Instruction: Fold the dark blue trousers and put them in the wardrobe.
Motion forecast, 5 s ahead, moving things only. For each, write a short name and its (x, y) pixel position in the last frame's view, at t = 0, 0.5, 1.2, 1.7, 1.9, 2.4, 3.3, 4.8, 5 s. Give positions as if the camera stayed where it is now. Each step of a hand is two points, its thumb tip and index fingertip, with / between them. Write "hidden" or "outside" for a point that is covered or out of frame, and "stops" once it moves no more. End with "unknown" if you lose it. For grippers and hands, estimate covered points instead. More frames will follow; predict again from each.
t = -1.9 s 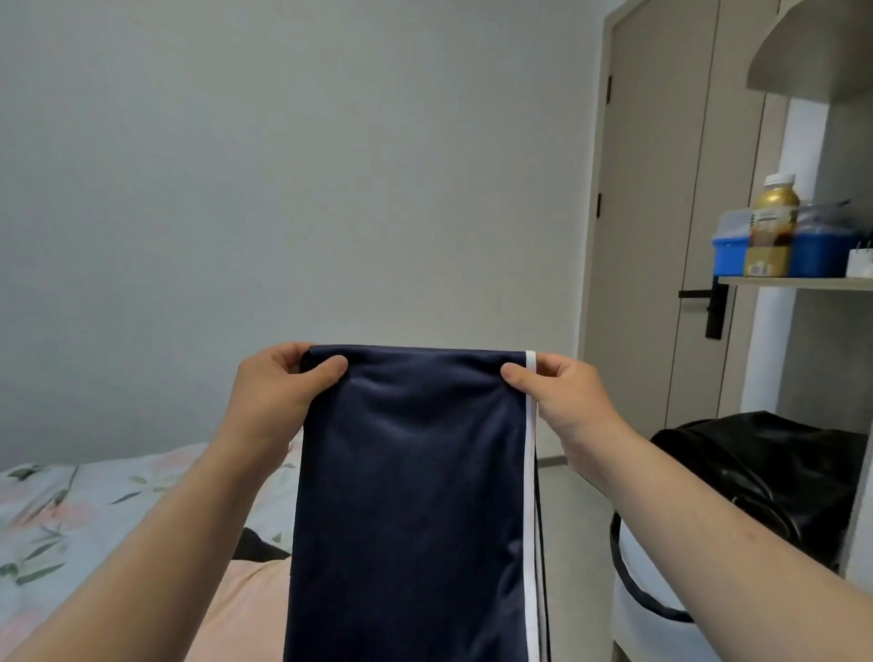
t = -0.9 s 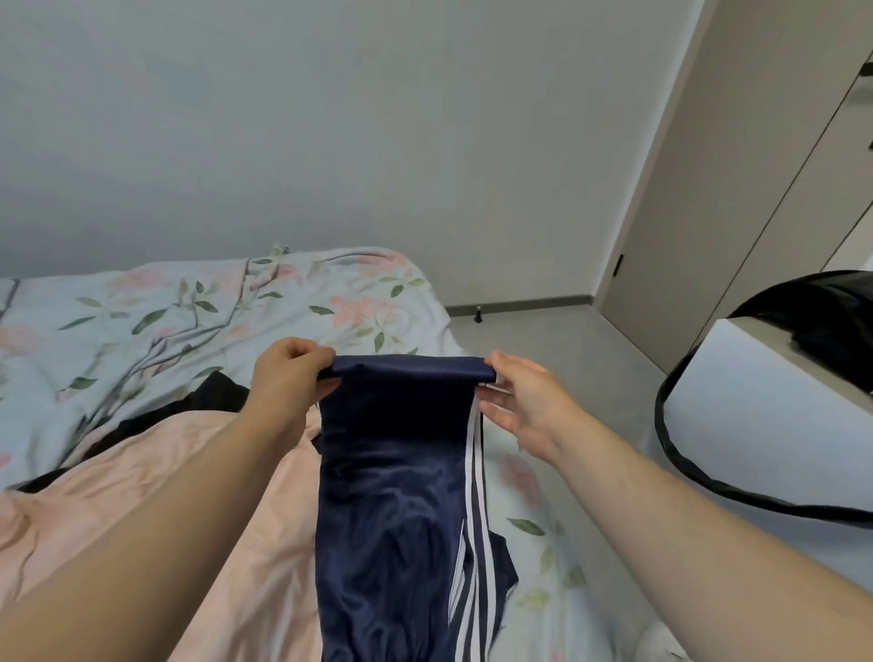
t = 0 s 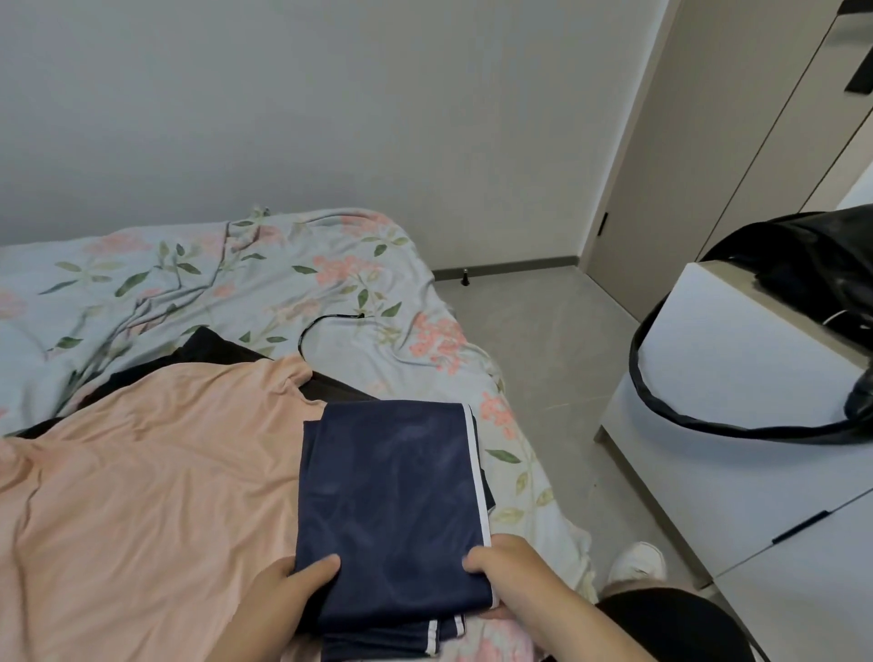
dark blue trousers with white stripes: (394, 519) (398, 519) (413, 528) (421, 539) (445, 527) (719, 515) outside hidden hidden
left hand: (348, 573)/(337, 572) (366, 561)/(365, 551) (387, 516)/(391, 511) (384, 530)/(385, 505) (404, 500)/(402, 474) (668, 458)/(670, 420) outside unknown
right hand: (464, 570)/(454, 562) (446, 541)/(451, 540) (463, 519)/(455, 519) (469, 517)/(459, 503) (503, 509)/(490, 485) (842, 533)/(842, 506) outside unknown

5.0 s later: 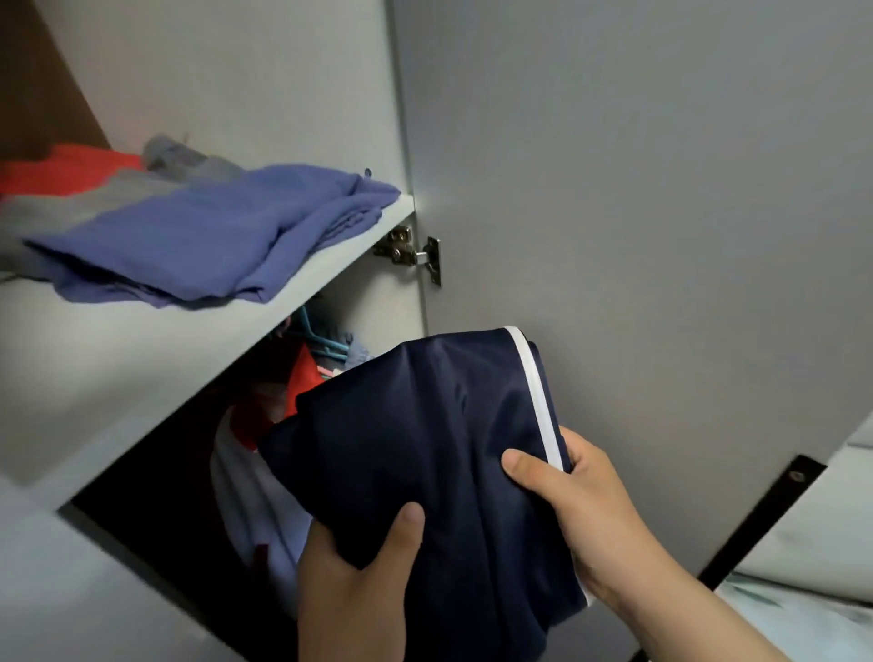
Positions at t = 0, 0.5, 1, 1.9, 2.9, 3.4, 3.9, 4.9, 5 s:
dark blue trousers with white stripes: (443, 485) (444, 343) (314, 154) (245, 165) (231, 187) (231, 187) (231, 187) hidden hidden
left hand: (422, 495)/(352, 487) (377, 402)/(343, 342) (210, 85)/(189, 60) (237, 129)/(139, 84) (286, 197)/(185, 137) (369, 410)/(329, 401) (374, 463)/(315, 441) outside outside
right hand: (505, 460)/(497, 445) (542, 329)/(536, 312) (396, 15)/outside (210, 40)/(220, 73) (346, 193)/(337, 160) (387, 354)/(379, 308) (389, 421)/(367, 382) (431, 627)/(418, 592) outside/(431, 638)

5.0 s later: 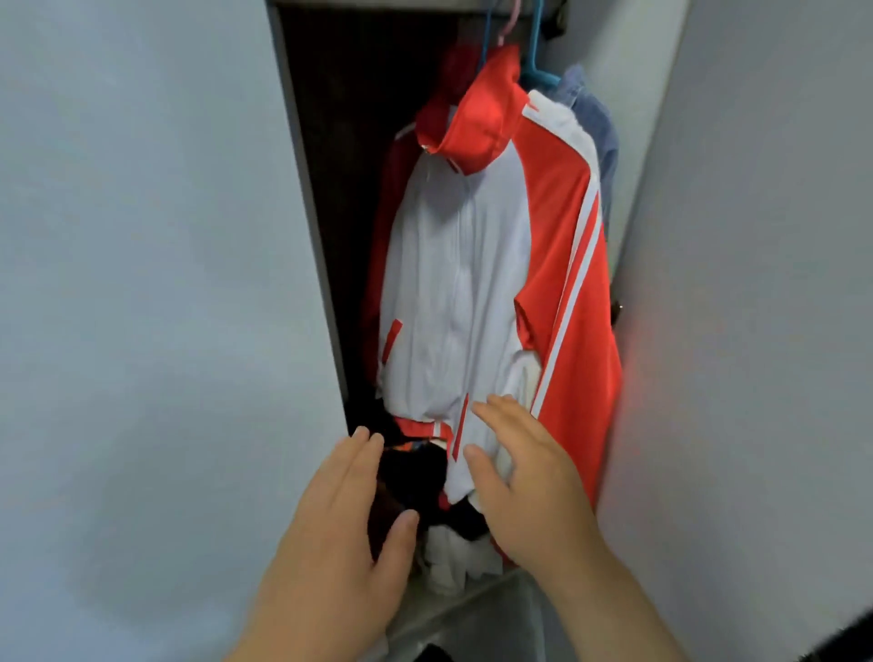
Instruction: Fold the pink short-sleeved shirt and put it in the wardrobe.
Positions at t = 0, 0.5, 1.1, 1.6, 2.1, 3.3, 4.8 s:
left hand: (418, 508)/(383, 418) outside unknown
right hand: (466, 445)/(465, 400) (277, 573)/(256, 504) outside unknown

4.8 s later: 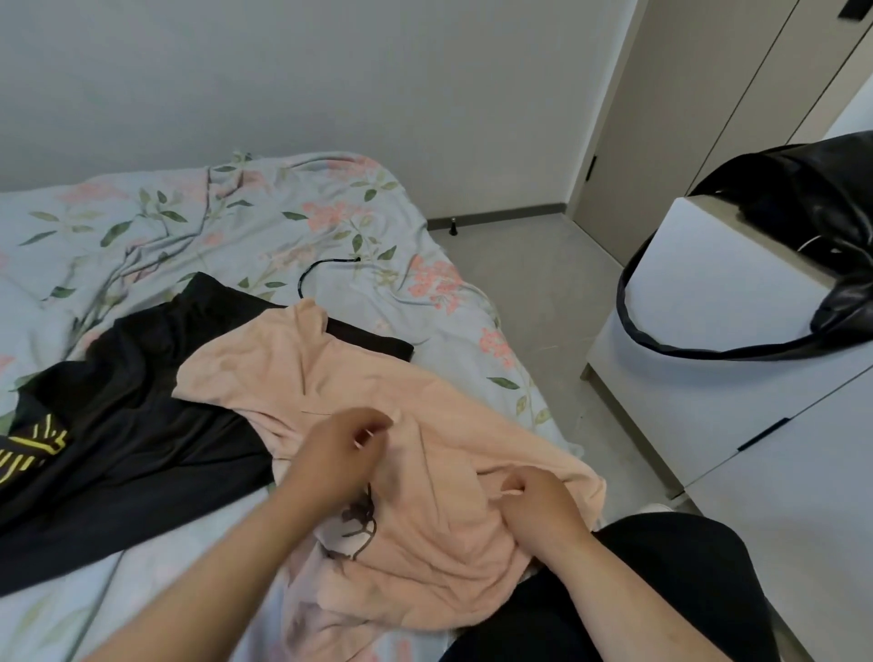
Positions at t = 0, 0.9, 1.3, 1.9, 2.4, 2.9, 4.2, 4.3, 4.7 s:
pink short-sleeved shirt: (402, 478) (405, 472) (405, 471) (469, 405) outside hidden (361, 406) (360, 408) (361, 393)
left hand: (385, 436)/(398, 426) (381, 513)/(415, 515) (331, 437)/(344, 407) (310, 255)/(320, 246) unknown
right hand: (507, 499)/(498, 502) (455, 503)/(426, 482) (525, 485)/(522, 473) (704, 239)/(723, 264) unknown

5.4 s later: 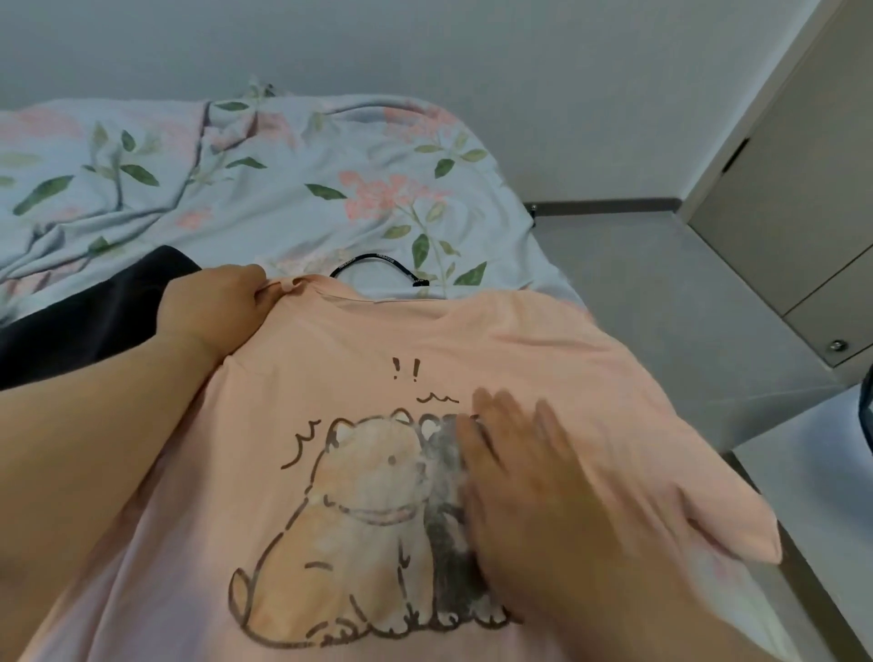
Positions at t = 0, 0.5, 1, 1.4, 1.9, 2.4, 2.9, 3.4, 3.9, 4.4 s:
pink short-sleeved shirt: (389, 512) (402, 531) (402, 506) (409, 494) (401, 481) (394, 483) (384, 479) (395, 513) (380, 525) (380, 525)
left hand: (283, 280)/(244, 307) (354, 339)/(358, 313) (595, 446)/(567, 435) (647, 438)/(613, 377) (673, 463)/(608, 380) (678, 465)/(617, 374) (676, 470)/(612, 374) (513, 337)/(551, 347) (398, 482)/(408, 453) (142, 534)/(120, 483)
right hand: (463, 473)/(470, 407) (468, 540)/(461, 452) (713, 526)/(706, 498) (719, 445)/(707, 444) (678, 442)/(677, 474) (713, 392)/(736, 393) (715, 412)/(710, 366) (642, 435)/(608, 323) (556, 527)/(513, 461) (170, 543)/(195, 432)

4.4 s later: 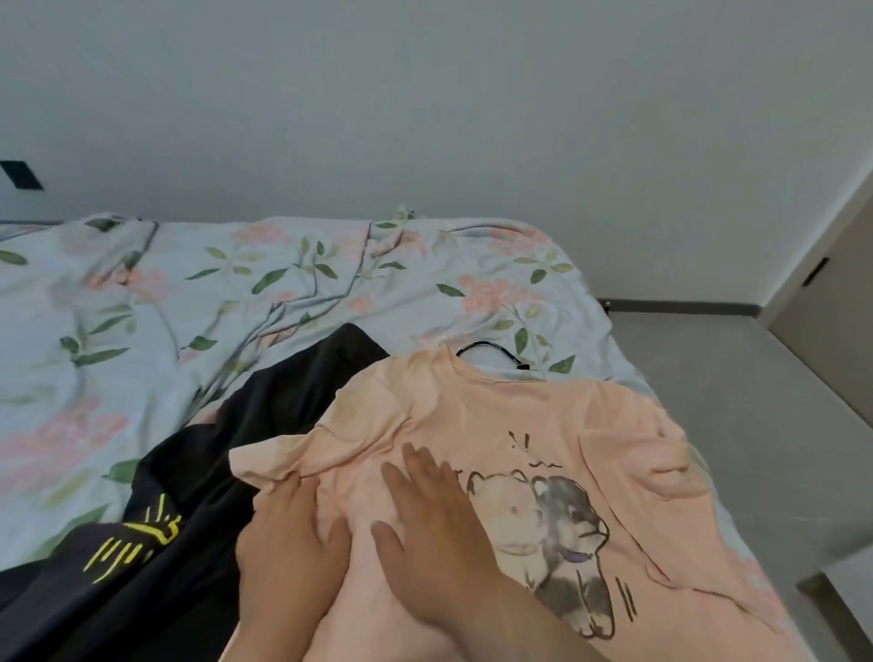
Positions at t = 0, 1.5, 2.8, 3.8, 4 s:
pink short-sleeved shirt: (477, 553) (481, 557) (488, 541) outside outside
left hand: (340, 514)/(328, 478) (253, 433)/(247, 420) (410, 415)/(362, 352) (355, 544)/(317, 567) outside
right hand: (377, 515)/(385, 449) (369, 471)/(397, 424) (586, 438)/(632, 388) (710, 621)/(714, 624) outside

